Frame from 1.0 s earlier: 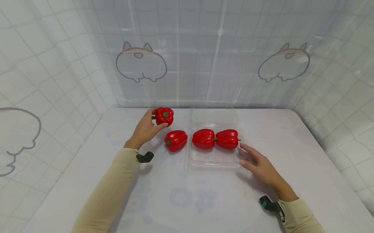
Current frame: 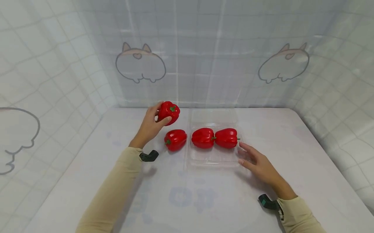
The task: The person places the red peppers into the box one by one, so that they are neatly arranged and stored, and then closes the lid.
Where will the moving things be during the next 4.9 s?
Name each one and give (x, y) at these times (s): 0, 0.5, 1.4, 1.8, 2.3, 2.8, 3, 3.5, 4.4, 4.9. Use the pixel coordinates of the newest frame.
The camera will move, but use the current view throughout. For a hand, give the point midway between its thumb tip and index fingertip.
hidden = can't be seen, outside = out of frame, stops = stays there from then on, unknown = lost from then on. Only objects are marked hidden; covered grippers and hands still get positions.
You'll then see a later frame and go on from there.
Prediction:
red bell pepper: (169, 113) (174, 114) (184, 118) (186, 118) (189, 120) (197, 125) (199, 126) (207, 132) (217, 140) (222, 142)
left hand: (161, 110) (166, 109) (178, 116) (183, 115) (183, 112) (192, 119) (194, 120) (202, 127) (213, 138) (217, 140)

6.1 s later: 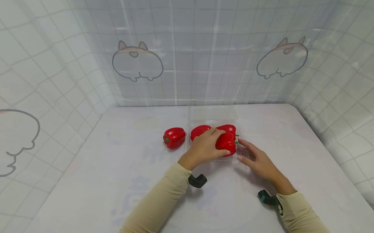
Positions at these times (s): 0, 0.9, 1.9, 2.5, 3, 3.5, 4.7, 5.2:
left hand: (222, 144) (225, 149) (227, 149) (226, 148) (216, 143) (188, 128) (171, 133) (171, 135)

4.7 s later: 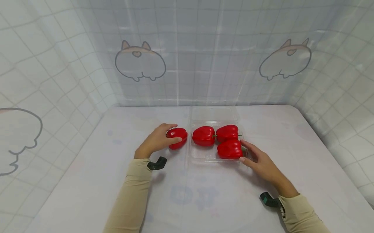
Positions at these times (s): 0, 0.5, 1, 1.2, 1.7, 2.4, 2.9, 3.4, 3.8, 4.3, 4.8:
red bell pepper: (177, 138) (177, 138) (172, 130) (172, 126) (175, 124) (184, 128) (183, 126) (188, 130) (191, 129) (195, 133) (196, 133)
left hand: (173, 133) (173, 135) (165, 125) (164, 123) (165, 120) (176, 123) (177, 121) (182, 127) (183, 126) (186, 129) (190, 127)

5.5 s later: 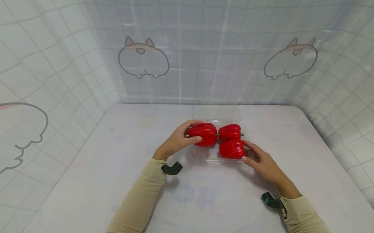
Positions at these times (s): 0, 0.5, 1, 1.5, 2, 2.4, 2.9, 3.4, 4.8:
red bell pepper: (203, 135) (204, 137) (204, 139) (203, 140) (204, 144) (205, 146) (205, 146) (206, 148) (208, 149)
left hand: (197, 131) (199, 132) (200, 135) (200, 137) (202, 142) (202, 143) (203, 146) stops

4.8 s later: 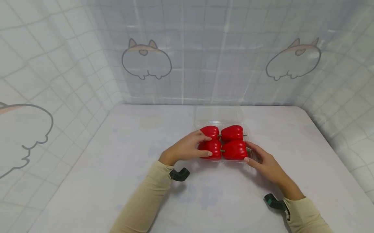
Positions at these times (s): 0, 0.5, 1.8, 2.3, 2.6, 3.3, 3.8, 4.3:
left hand: (206, 148) (205, 148) (202, 144) (195, 134) (190, 130) (186, 119) (186, 115) (190, 113)

